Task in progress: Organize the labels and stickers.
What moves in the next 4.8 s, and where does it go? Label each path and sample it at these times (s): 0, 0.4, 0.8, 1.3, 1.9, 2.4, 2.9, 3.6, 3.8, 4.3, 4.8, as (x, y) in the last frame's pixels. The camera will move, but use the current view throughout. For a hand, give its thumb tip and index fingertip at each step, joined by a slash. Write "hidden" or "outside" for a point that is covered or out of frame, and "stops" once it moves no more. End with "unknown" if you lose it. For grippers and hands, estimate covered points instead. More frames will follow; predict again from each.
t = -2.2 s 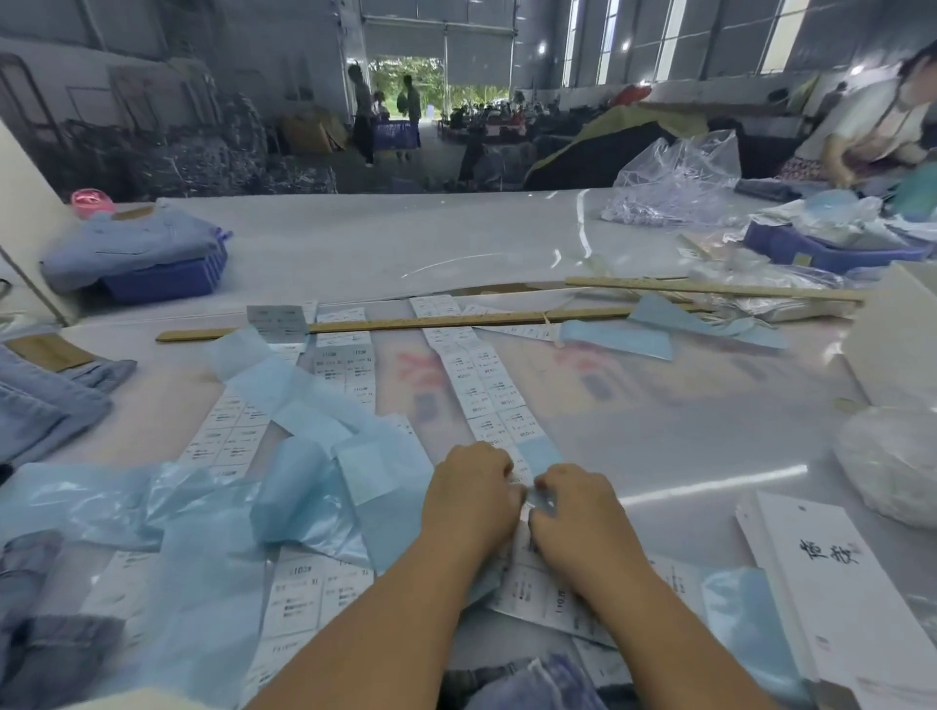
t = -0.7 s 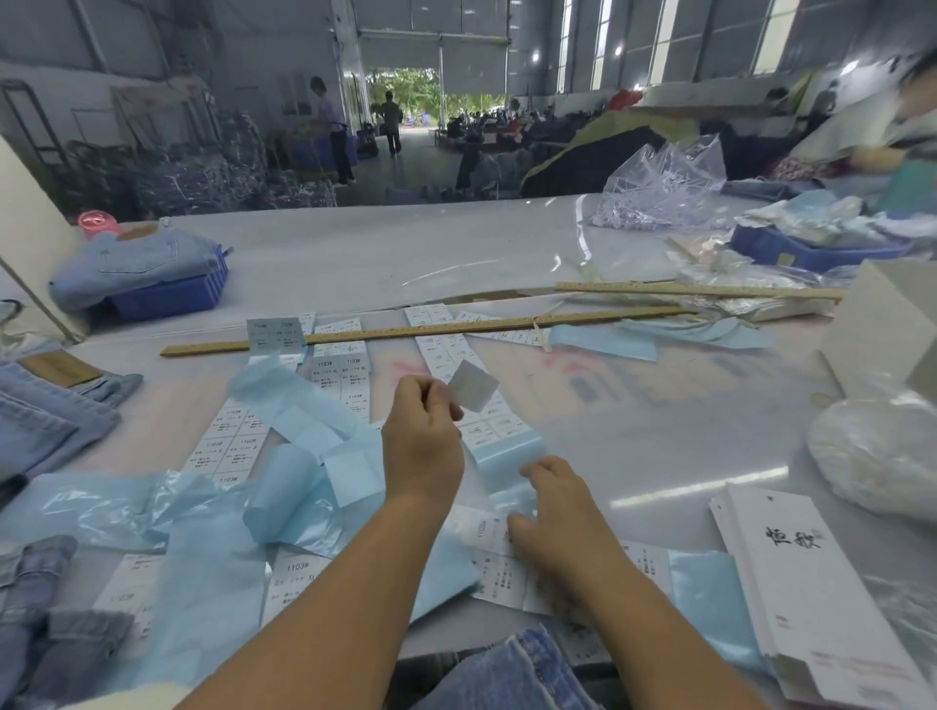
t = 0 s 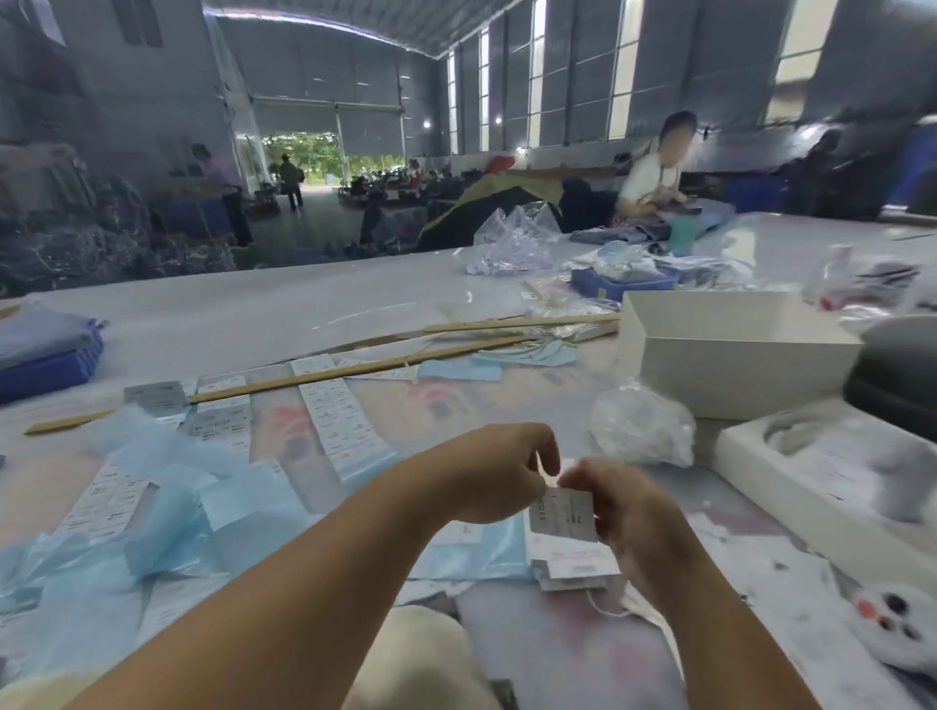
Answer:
small white size sticker: (564, 514) (580, 530) (566, 492) (575, 478) (569, 502) (565, 513) stops
white hang tag with calligraphy: (574, 547) (574, 547) (574, 547) (574, 547) (574, 547) (574, 547) (574, 547) (574, 547) (574, 547) (574, 547) (565, 518)
left hand: (533, 471)/(557, 471) (580, 489)/(574, 459) (550, 477)/(552, 487) (554, 459)/(565, 462) (557, 485)/(548, 458) (548, 493)/(549, 464) (552, 501)/(550, 470) (553, 504)/(530, 471) (557, 509)/(526, 486) (557, 502)/(557, 479) (553, 498)/(542, 499)
right hand: (572, 464)/(554, 488) (593, 529)/(599, 521) (579, 505)/(582, 502) (588, 506)/(588, 484) (585, 518)/(578, 510) (580, 538)/(573, 529) (580, 539)/(573, 528) (577, 540)/(570, 531) (577, 534)/(572, 526) (574, 537)/(581, 526) (587, 537)/(597, 524)

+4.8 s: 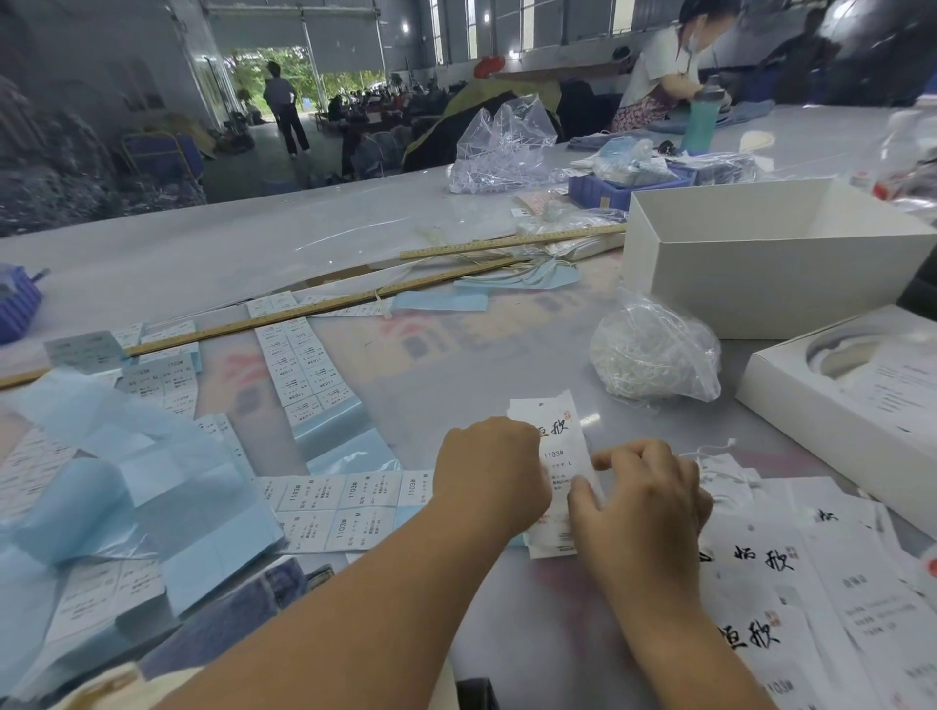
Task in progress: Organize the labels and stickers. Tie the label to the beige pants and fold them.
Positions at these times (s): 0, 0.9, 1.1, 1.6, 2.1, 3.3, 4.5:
small white size sticker: (556, 471) (547, 464) (543, 458) (499, 471) (453, 567) hidden hidden
white hang tag with calligraphy: (556, 471) (544, 470) (541, 464) (484, 509) (400, 668) hidden hidden
left hand: (541, 448)/(529, 449) (531, 422)/(525, 430) (528, 413)/(517, 428) (473, 412)/(475, 423) (418, 501)/(428, 492) unknown
right hand: (583, 493)/(595, 477) (618, 520)/(612, 530) (584, 610)/(618, 589) (580, 557)/(575, 547) (546, 582)/(541, 560) unknown

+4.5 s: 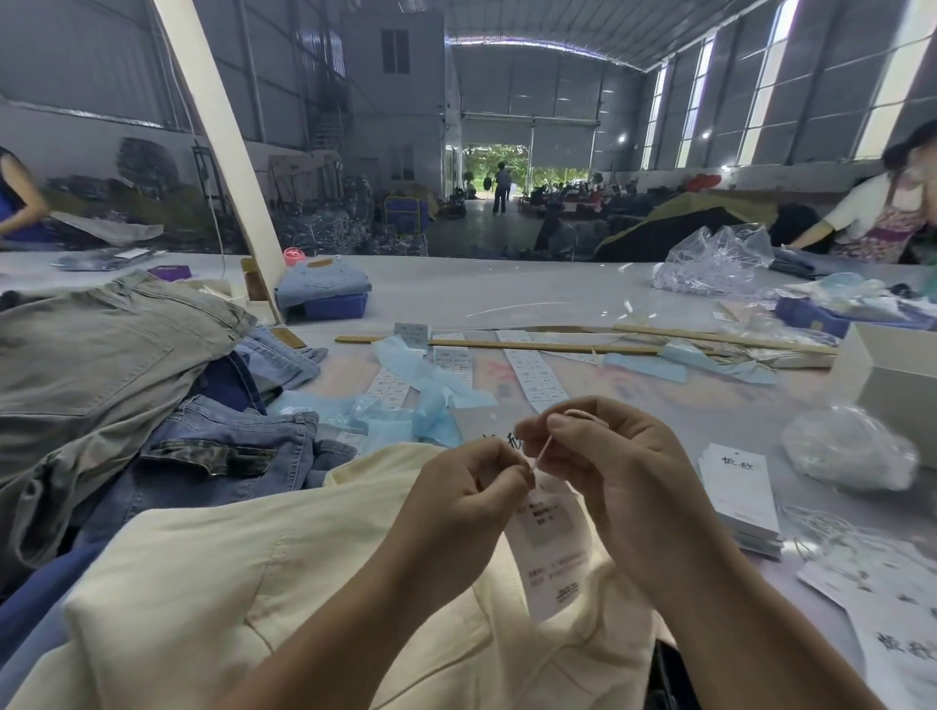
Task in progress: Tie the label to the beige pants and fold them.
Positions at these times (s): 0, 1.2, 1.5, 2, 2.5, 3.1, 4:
small white size sticker: (542, 507) (516, 626) (527, 622) (568, 661) (560, 659) (562, 661) (571, 652)
white hang tag with calligraphy: (542, 527) (511, 626) (528, 611) (570, 647) (559, 654) (557, 654) (565, 651)
white tag string fastener: (548, 441) hidden hidden hidden hidden (623, 555) hidden
left hand: (531, 473)/(544, 493) (522, 595)/(518, 591) (569, 574)/(579, 579) (625, 617)/(625, 597) (635, 611)/(629, 568) (621, 586)/(637, 542) (566, 531)/(642, 578)
right hand: (542, 421)/(531, 429) (565, 482)/(574, 513) (624, 461)/(629, 497) (627, 501)/(660, 564) (625, 565)/(634, 592) (631, 572)/(650, 590) (624, 551)/(631, 570)

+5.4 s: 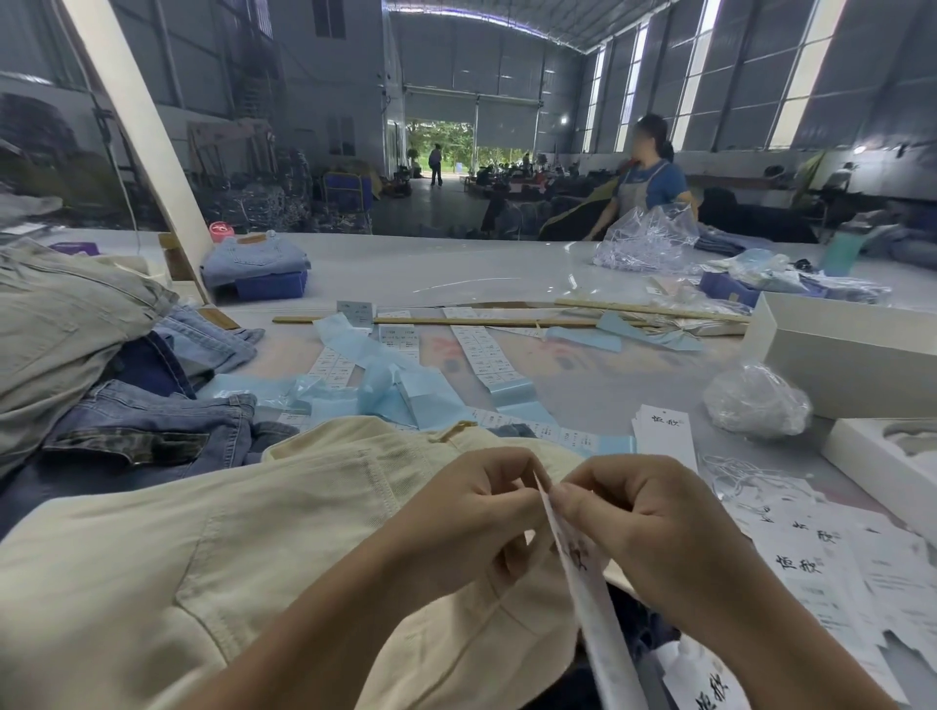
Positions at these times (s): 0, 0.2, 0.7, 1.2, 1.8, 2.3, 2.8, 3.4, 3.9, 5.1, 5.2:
small white size sticker: hidden hidden hidden (490, 665) (497, 675) (501, 682) (517, 683) (515, 676) hidden (579, 631) (613, 609)
white hang tag with calligraphy: (590, 603) (550, 616) (540, 612) (513, 644) (559, 652) (506, 673) (524, 668) (517, 661) (600, 629) (578, 602) (609, 592)
white tag string fastener: hidden hidden hidden (554, 513) (543, 518) (534, 523) hidden hidden (578, 551) (563, 482) (603, 465)
beige pants: (300, 556) (300, 556) (300, 556) (300, 556) (300, 556) (293, 576) (300, 572) (301, 570) (293, 565) stops
left hand: (550, 507)/(556, 525) (536, 504)/(545, 514) (555, 507)/(562, 518) (550, 492)/(560, 505) (540, 520)/(549, 513) (522, 533)/(557, 527) (546, 523)/(555, 513) (535, 517)/(527, 516) (520, 493)/(529, 499) (544, 484)/(567, 476) (553, 474)/(566, 473)
right hand: (548, 483)/(545, 517) (547, 481)/(578, 539) (531, 499)/(549, 541) (540, 535)/(562, 556) (554, 547)/(578, 569) (569, 553)/(585, 578) (561, 528)/(588, 546) (552, 520)/(576, 555) (637, 580)/(589, 563) (561, 480)/(562, 501) (581, 464)/(566, 489)

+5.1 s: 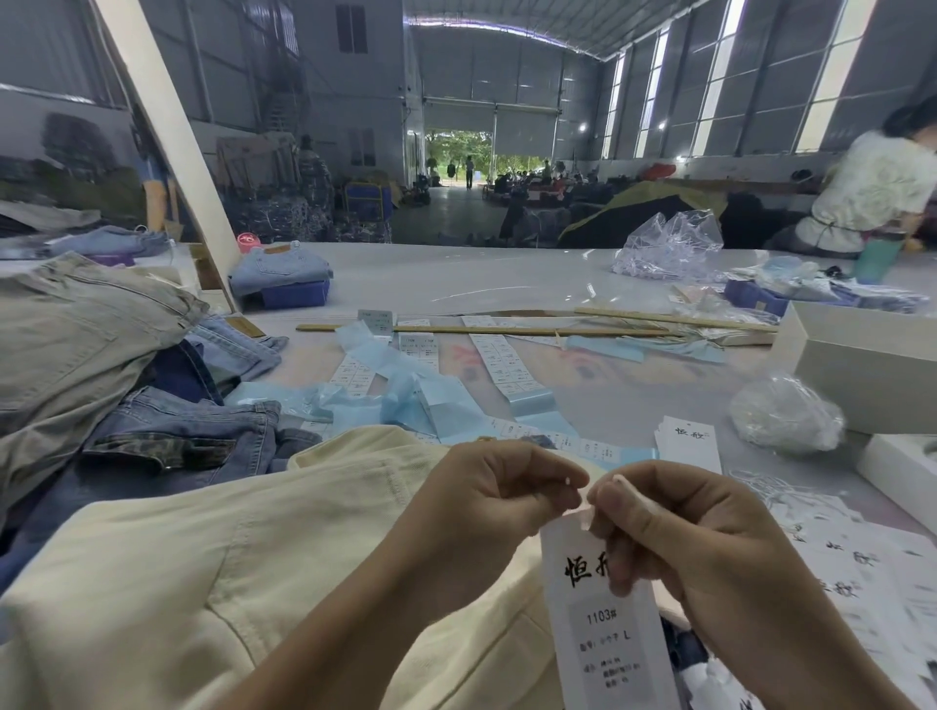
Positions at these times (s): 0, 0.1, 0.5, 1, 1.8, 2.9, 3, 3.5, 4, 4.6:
small white size sticker: (606, 651) (641, 631) (661, 628) (627, 644) (604, 663) (597, 687) (596, 687) (594, 677) (561, 664) (537, 649)
white hang tag with calligraphy: (605, 622) (637, 613) (637, 607) (611, 616) (603, 634) (595, 653) (595, 654) (591, 641) (560, 627) (539, 614)
white tag string fastener: (589, 498) (630, 482) (607, 492) (570, 489) (581, 520) (578, 534) (578, 537) (567, 550) (531, 544) hidden
left hand: (568, 499)/(592, 492) (578, 489)/(592, 489) (578, 482)/(590, 487) (582, 465)/(594, 462) (588, 487)/(597, 507) (581, 510)/(610, 517) (578, 513)/(606, 529) (570, 535)/(569, 529) (542, 544)/(536, 556) (551, 555)/(518, 553)
right hand: (588, 497)/(588, 517) (608, 481)/(592, 505) (601, 463)/(563, 457) (561, 451)/(532, 464) (589, 479)/(574, 460) (575, 516)/(582, 509) (575, 517)/(580, 510) (555, 541)/(561, 545) (524, 550)/(536, 561) (529, 548)/(588, 542)

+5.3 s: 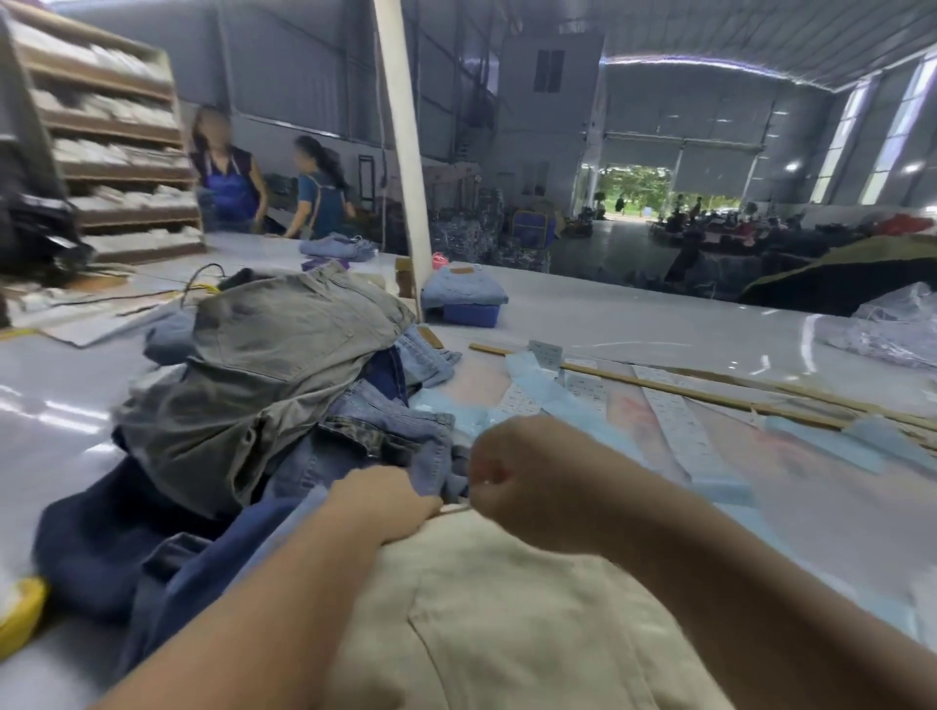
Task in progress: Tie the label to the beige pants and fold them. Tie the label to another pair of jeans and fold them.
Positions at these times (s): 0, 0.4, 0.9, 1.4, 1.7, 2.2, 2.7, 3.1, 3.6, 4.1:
beige pants: (512, 622) (529, 611) stops
blue jeans with camouflage trim: (373, 447) (373, 462) (377, 454) (370, 443) (374, 430) (406, 380) (619, 375) (748, 501) (620, 504) (592, 502)
left hand: (443, 499)/(408, 506) (370, 477)/(339, 461) (380, 472)/(336, 460) (428, 481)/(385, 458) (387, 459)/(380, 454) (421, 422)/(413, 417) (551, 426)/(566, 422) (682, 556)/(694, 530) (685, 586)/(713, 543) (489, 484)/(499, 460)
right hand: (485, 476)/(490, 499) (424, 461)/(426, 461) (417, 456)/(440, 442) (397, 443)/(414, 397) (405, 407)/(427, 385) (442, 368)/(499, 330) (633, 360)/(720, 346) (794, 513)/(919, 504) (696, 593)/(679, 503) (750, 599)/(728, 519)

